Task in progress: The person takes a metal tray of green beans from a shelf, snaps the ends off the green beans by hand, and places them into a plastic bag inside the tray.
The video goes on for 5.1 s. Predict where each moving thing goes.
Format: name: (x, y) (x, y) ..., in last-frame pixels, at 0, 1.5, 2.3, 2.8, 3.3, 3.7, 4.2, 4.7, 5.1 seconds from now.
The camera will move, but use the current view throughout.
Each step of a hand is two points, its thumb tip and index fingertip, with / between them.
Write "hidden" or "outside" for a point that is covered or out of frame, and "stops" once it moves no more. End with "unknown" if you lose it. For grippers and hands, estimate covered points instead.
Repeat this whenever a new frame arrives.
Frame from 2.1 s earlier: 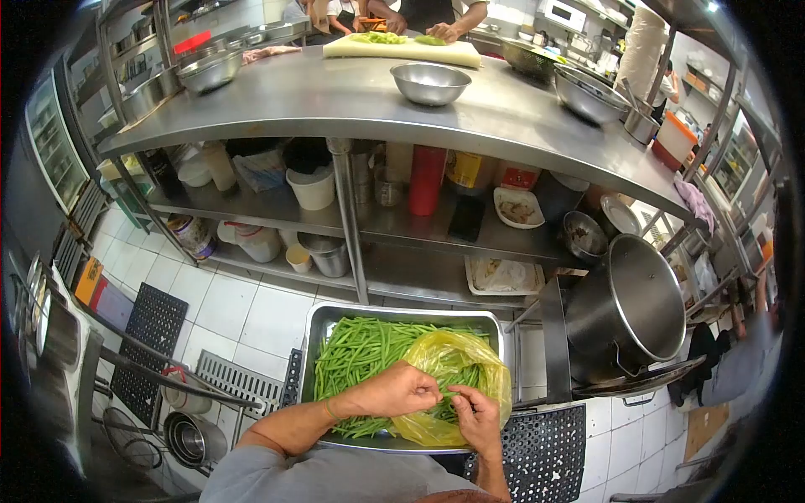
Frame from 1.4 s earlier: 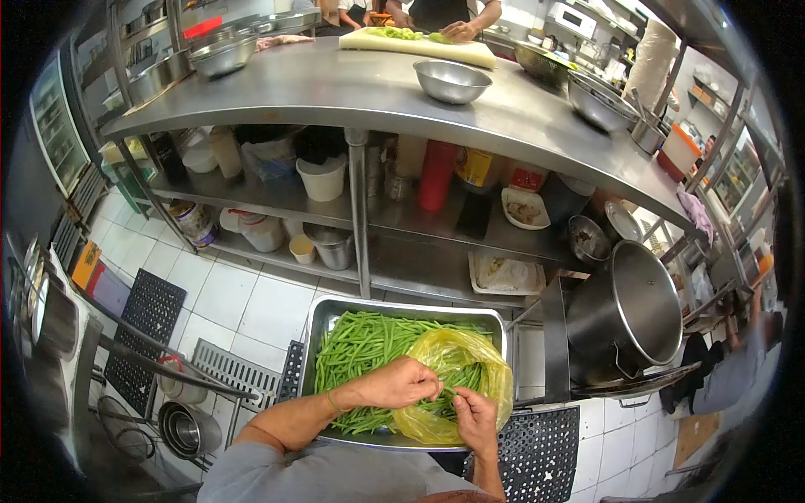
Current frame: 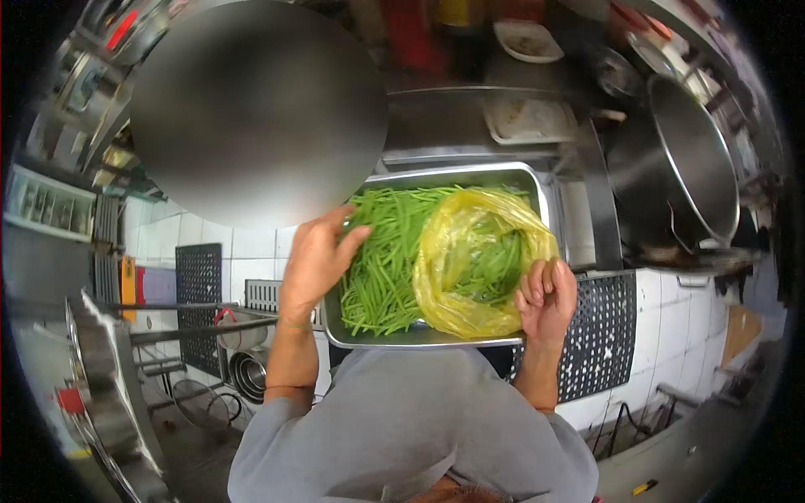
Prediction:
green bean: hidden hidden (474, 281) (469, 279) (475, 285) (443, 251) (445, 260) hidden hidden
left hand: (366, 231)/(357, 220) (509, 298)/(502, 290) (470, 277)/(465, 290) (465, 286)/(458, 296) (462, 296)/(460, 303) (451, 254)/(450, 248) (458, 265)/(453, 256) (439, 268)/(434, 253) (419, 255)/(416, 241)
right hand: (562, 262)/(549, 286) (582, 273)/(564, 306) (516, 283)/(515, 261) (488, 288)/(475, 266) (499, 274)/(499, 266) (520, 269)/(508, 270) (470, 290)/(463, 287) (507, 281)/(499, 274) (520, 263)/(513, 278)

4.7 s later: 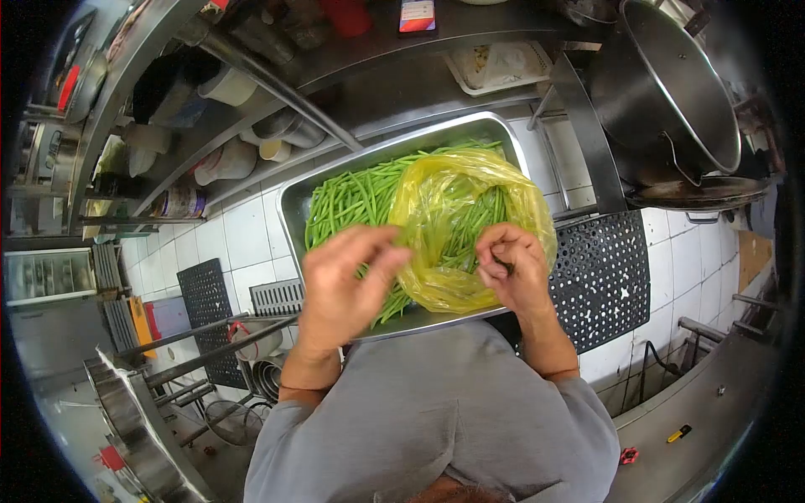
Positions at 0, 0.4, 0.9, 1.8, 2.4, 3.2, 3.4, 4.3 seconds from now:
green bean: hidden hidden hidden (435, 246) (466, 253) (426, 227) (428, 229) hidden
left hand: (406, 255)/(397, 239) (387, 240)/(381, 226) (457, 263)/(448, 258) (404, 256)/(399, 250) (426, 262)/(429, 252) (442, 245)/(444, 237) (449, 250)/(449, 237) (360, 234)/(350, 218)
right hand: (493, 250)/(482, 245) (505, 226)/(500, 244) (509, 232)/(498, 237) (473, 258)/(470, 244) (538, 216)/(534, 212) (464, 263)/(442, 265) (463, 262)/(447, 265) (544, 236)/(541, 240)

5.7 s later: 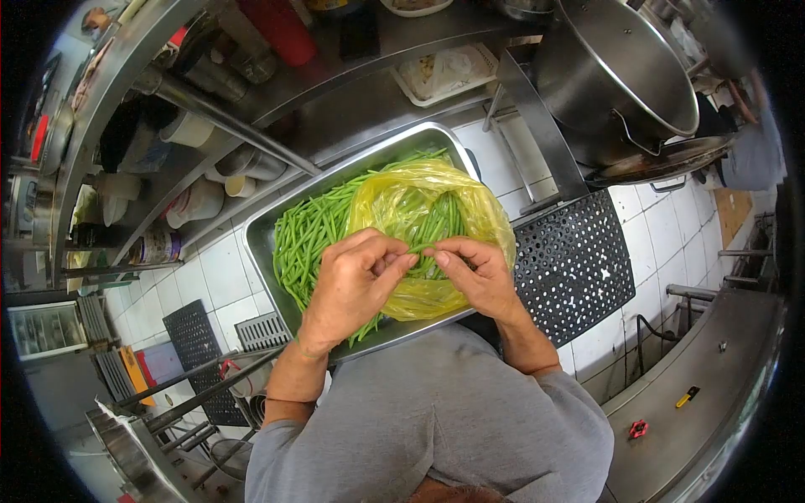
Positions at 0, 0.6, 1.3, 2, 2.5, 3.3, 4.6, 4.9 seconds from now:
green bean: (419, 250) (435, 253) (402, 242) (401, 262) (415, 257) hidden hidden hidden
left hand: (410, 260)/(403, 253) (426, 270)/(417, 263) (407, 254)/(403, 249) (398, 247)/(394, 243) (402, 263)/(392, 256) (410, 274)/(402, 269) (435, 265)/(427, 258) (430, 268)/(421, 259)
right hand: (438, 256)/(427, 249) (448, 246)/(449, 248) (474, 240)/(459, 240) (416, 276)/(412, 279) (428, 255)/(423, 262) (500, 217)/(489, 241) (488, 229)/(487, 256) (490, 229)/(488, 255)

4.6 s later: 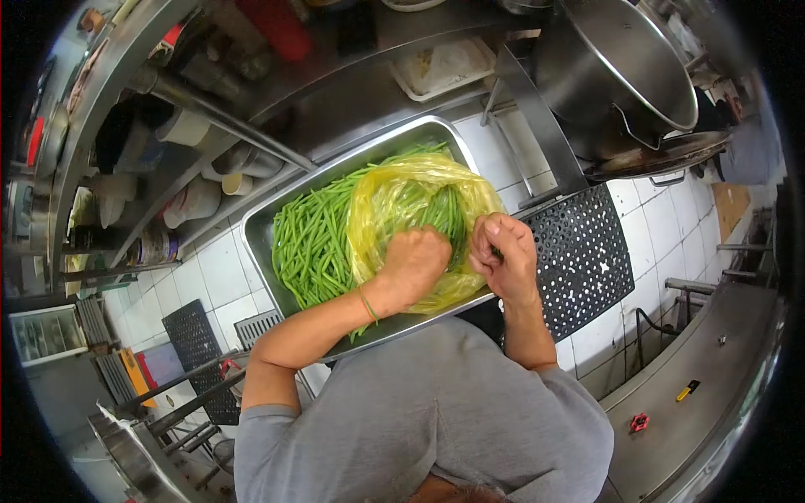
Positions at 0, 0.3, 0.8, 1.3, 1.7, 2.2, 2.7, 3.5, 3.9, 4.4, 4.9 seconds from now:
green bean: hidden hidden (389, 248) (401, 255) (428, 250) (363, 235) (372, 237) (413, 303) (309, 263) hidden hidden
left hand: (437, 259)/(429, 253) (432, 263)/(422, 254) (368, 267)/(365, 263) (377, 273)/(375, 272) (411, 278)/(401, 279) (379, 249)/(371, 242) (380, 245)/(374, 242) (406, 302)/(406, 290) (323, 288)/(308, 271) (419, 271)/(417, 268) (409, 260)/(406, 257)
right hand: (491, 222)/(490, 250) (493, 223)/(491, 249) (453, 238)/(444, 217) (433, 250)/(423, 235) (447, 233)/(438, 233) (505, 209)/(499, 236) (410, 269)/(399, 261) (429, 238)/(420, 247) (488, 222)/(484, 220) (492, 217)/(480, 224) (492, 222)/(480, 229)

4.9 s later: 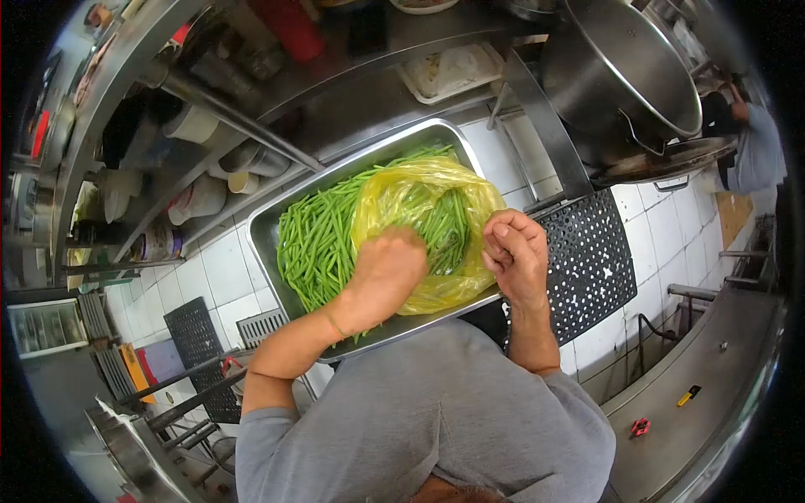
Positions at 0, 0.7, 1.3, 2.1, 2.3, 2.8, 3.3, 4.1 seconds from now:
green bean: hidden (393, 252) (405, 259) (382, 228) (376, 232) (413, 264) (308, 248) hidden
left hand: (415, 261)/(412, 258) (362, 277)/(356, 270) (389, 270)/(386, 261) (394, 252)/(397, 245) (386, 246)/(389, 239) (410, 274)/(409, 263) (318, 275)/(308, 258) (463, 247)/(444, 239)
right hand: (498, 224)/(486, 231) (434, 252)/(428, 242) (436, 259)/(430, 253) (438, 252)/(424, 261) (423, 270)/(412, 268) (427, 264)/(424, 268) (479, 221)/(465, 230) (517, 221)/(512, 236)

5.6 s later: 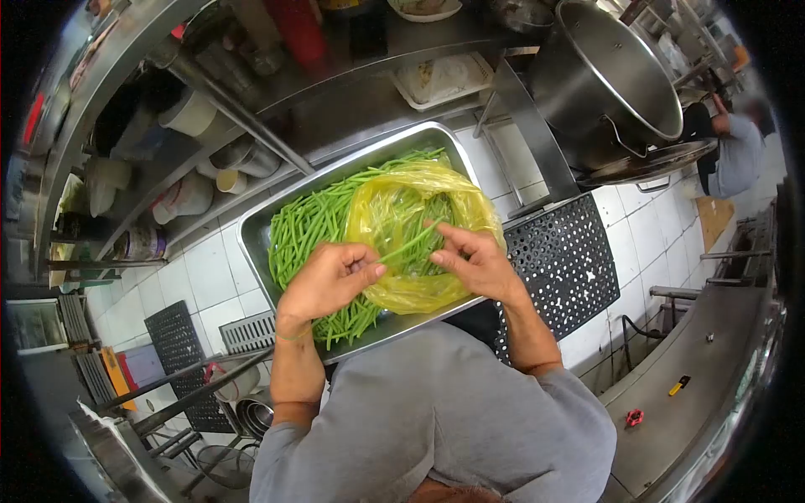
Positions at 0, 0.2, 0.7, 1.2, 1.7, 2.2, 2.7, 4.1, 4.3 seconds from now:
green bean: (407, 244) (407, 243) (437, 240) (435, 244) (425, 246) (432, 231) (384, 206) hidden hidden
left hand: (383, 269)/(375, 274) (383, 269)/(376, 275) (413, 265)/(403, 258) (432, 257)/(422, 249) (422, 259)/(410, 257) (426, 239)/(418, 246) (377, 192)/(375, 190) (338, 263)/(322, 234) (371, 252)/(362, 225)
right hand: (436, 251)/(432, 237) (427, 254)/(424, 246) (468, 214)/(456, 211) (449, 241)/(445, 236) (438, 255)/(441, 250) (445, 223)/(442, 222) (465, 235)/(454, 234) (465, 235)/(461, 236) (481, 217)/(480, 236)

